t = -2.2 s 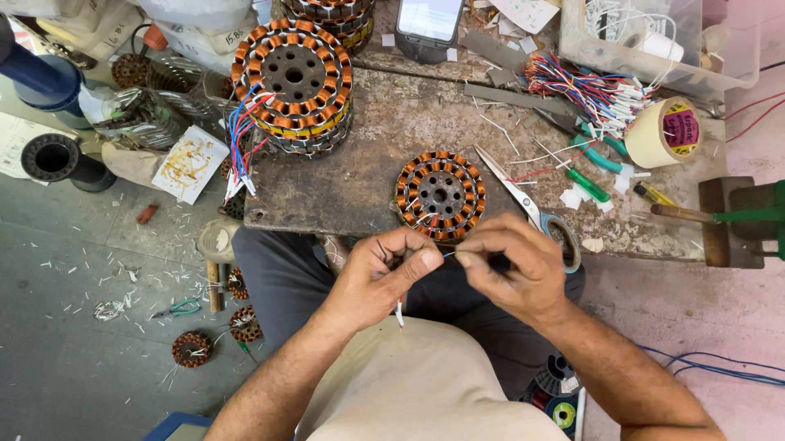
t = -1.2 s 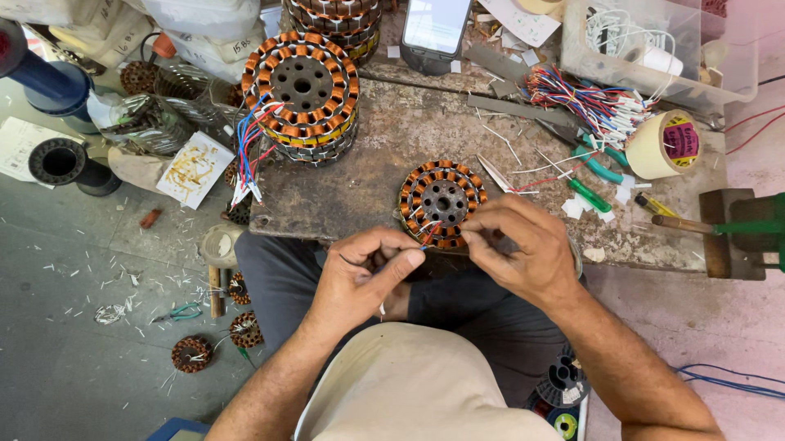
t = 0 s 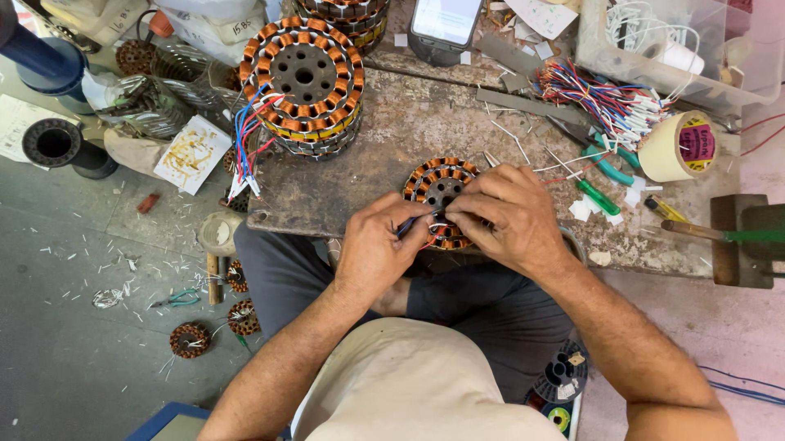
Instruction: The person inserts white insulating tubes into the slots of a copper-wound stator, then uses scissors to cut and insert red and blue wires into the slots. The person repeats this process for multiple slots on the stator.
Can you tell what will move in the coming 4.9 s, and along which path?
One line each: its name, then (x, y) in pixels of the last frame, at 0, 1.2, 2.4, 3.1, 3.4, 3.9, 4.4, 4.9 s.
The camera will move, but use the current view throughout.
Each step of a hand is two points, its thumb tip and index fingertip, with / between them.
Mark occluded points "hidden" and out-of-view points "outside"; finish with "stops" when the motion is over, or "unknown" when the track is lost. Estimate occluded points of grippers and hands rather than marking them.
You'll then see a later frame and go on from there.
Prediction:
right hand: (452, 219)/(455, 206) (443, 204)/(447, 194) (449, 220)/(448, 208) (448, 231)/(449, 218) (443, 207)/(445, 196) (444, 208)/(446, 197) (441, 210)/(443, 198) (446, 227)/(446, 214)

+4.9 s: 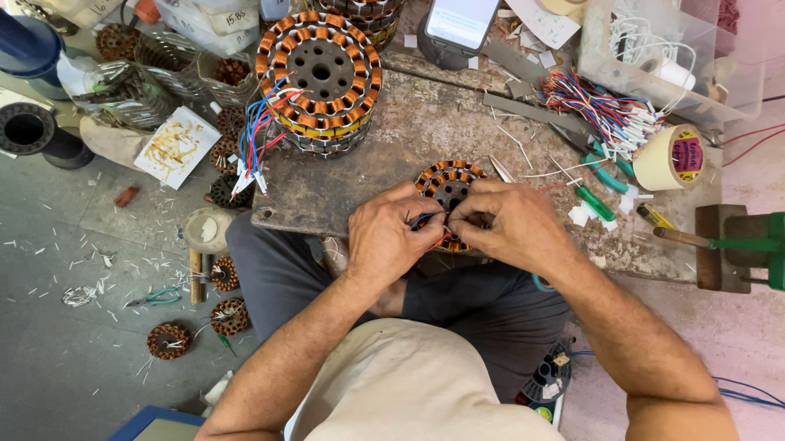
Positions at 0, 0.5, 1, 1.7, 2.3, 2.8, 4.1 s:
scissors with blue handles: (503, 172) (503, 172) (503, 172) (503, 172) (503, 172) (536, 221) (522, 249)
right hand: (457, 230)/(456, 218) (457, 230)/(458, 218) (458, 230)/(459, 218) (454, 220)/(457, 207) (494, 219)/(501, 199) (547, 272)/(557, 232) (541, 301)/(532, 239)

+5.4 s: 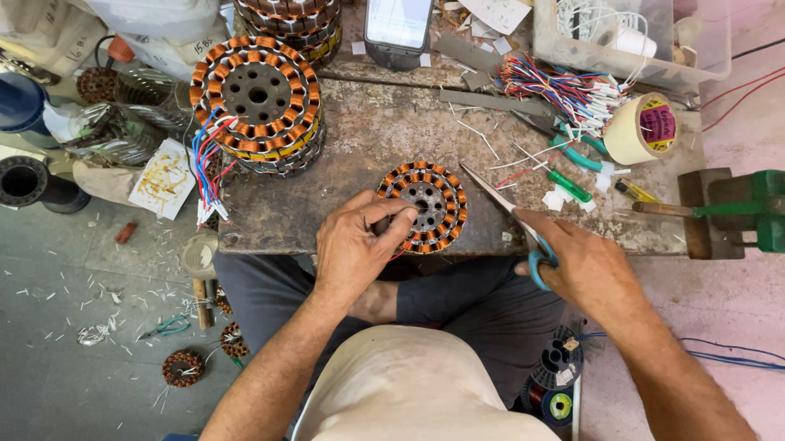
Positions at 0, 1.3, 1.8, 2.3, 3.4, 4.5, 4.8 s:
scissors with blue handles: (514, 212) (476, 168) stops
left hand: (414, 216)/(409, 205) (403, 227)/(398, 210) (405, 228)/(398, 216) (400, 222)/(394, 213) stops
right hand: (515, 272)/(520, 207) (426, 117)/(426, 103) (427, 227)/(428, 211) (422, 202)/(426, 224) (421, 215)/(428, 229) (415, 223)/(415, 206) (424, 217)/(431, 220)

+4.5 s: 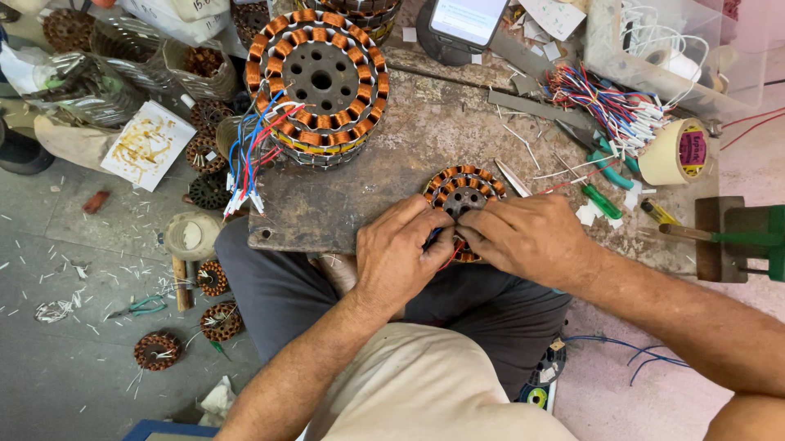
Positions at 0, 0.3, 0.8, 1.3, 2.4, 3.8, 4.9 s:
red, blue and black lead wires: (435, 240) (435, 240) (435, 239) (438, 240) (434, 266) (454, 303) (430, 265)
left hand: (448, 232)/(445, 223) (450, 234)/(445, 224) (450, 233)/(446, 223) (452, 233)/(447, 223) (432, 257)/(425, 231) (482, 309)/(476, 295) (436, 233)/(435, 221)
right hand: (467, 238)/(470, 222) (466, 230)/(471, 233) (486, 246)/(469, 225) (471, 223)/(470, 233) (473, 268)/(474, 251) (526, 282)/(532, 274) (472, 234)/(472, 221)

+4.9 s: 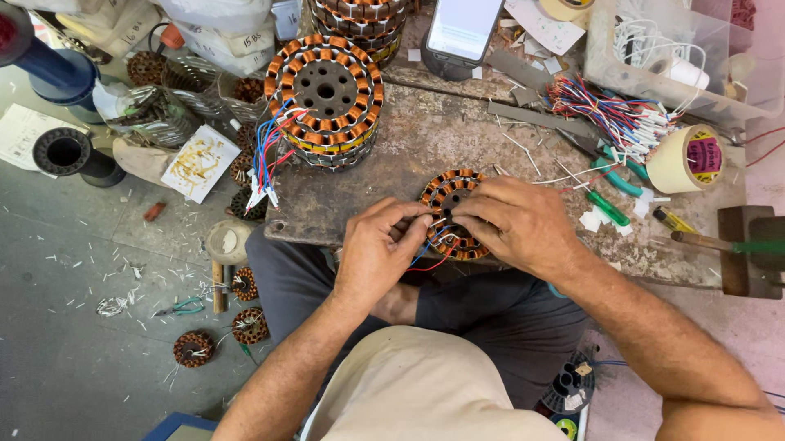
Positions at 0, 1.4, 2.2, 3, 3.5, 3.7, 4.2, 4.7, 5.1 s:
right hand: (461, 223)/(461, 211) (445, 206)/(446, 204) (448, 215)/(451, 206) (453, 238)/(454, 228) (452, 236)/(453, 225) (449, 212)/(450, 204) (449, 227)/(453, 218) (451, 235)/(457, 225) (452, 212)/(455, 204)

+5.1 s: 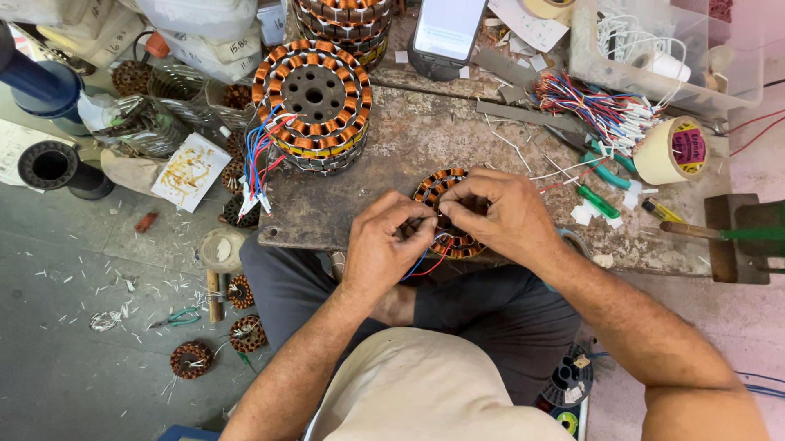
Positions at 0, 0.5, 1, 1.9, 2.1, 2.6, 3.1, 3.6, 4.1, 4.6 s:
scissors with blue handles: (567, 239) (567, 239) (567, 239) (567, 239) (567, 239) (567, 239) (542, 221) (554, 225) (538, 245) (533, 243)
right hand: (447, 209)/(450, 202) (447, 214)/(449, 206) (448, 229)/(448, 217) (448, 214)/(454, 206) (450, 232)/(451, 223) (448, 217)/(452, 209) (547, 257)/(546, 236) (565, 275)/(563, 229) (545, 295)/(539, 237) (549, 291)/(533, 233)

